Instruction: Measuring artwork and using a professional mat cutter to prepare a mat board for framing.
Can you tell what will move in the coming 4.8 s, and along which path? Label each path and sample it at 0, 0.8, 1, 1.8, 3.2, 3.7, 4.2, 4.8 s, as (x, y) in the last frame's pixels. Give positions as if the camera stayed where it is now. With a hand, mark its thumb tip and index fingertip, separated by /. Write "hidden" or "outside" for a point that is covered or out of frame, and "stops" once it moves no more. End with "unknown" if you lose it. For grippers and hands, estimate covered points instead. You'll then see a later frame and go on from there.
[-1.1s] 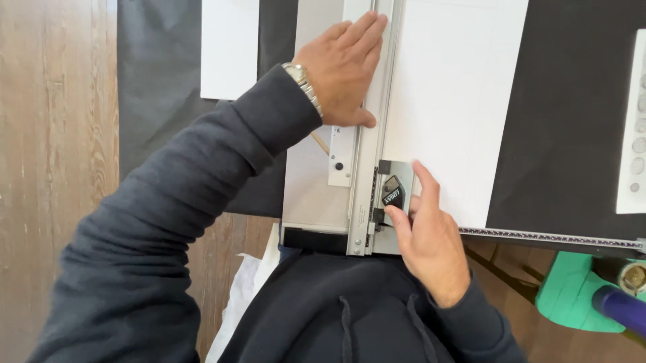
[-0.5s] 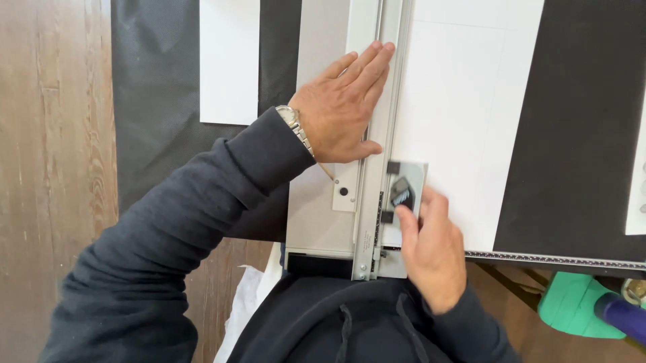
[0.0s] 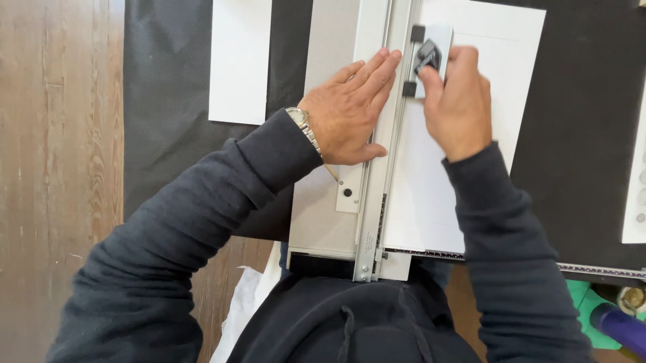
silver and black mat cutter head: (430, 61) (432, 24) (432, 24) (583, 44) (619, 91) stops
large white mat board: (492, 126) (492, 126) (492, 126) (492, 126) (465, 155) hidden hidden (464, 116)
hinged aluminum guide rail: (387, 123) (387, 123) (387, 123) (387, 123) (387, 123) (377, 157) (371, 158) (371, 153)
left hand: (382, 148)/(385, 67) (380, 147)/(387, 68) (383, 147)/(387, 66) (381, 154)/(383, 83) (364, 225)/(337, 204) (358, 232)/(361, 233) (345, 229)/(354, 227) (351, 222)/(356, 226)
right hand: (427, 69)/(448, 58) (429, 34)/(456, 19) (420, 33)/(458, 9) (584, 56)/(600, 48) (510, 169)/(506, 158) unknown

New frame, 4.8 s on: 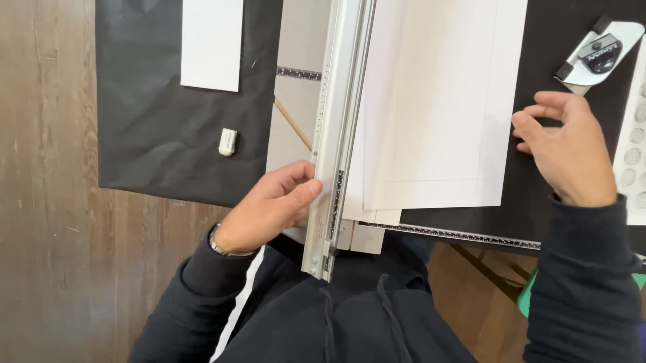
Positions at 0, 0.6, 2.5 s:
large white mat board: (444, 86) (446, 95) (446, 115)
hinged aluminum guide rail: (340, 111) (347, 110) (361, 115)
left hand: (320, 182)/(327, 189) (335, 182)/(346, 185) (356, 177)/(334, 187)
right hand: (519, 116)/(542, 98) (508, 128)/(519, 103) unknown

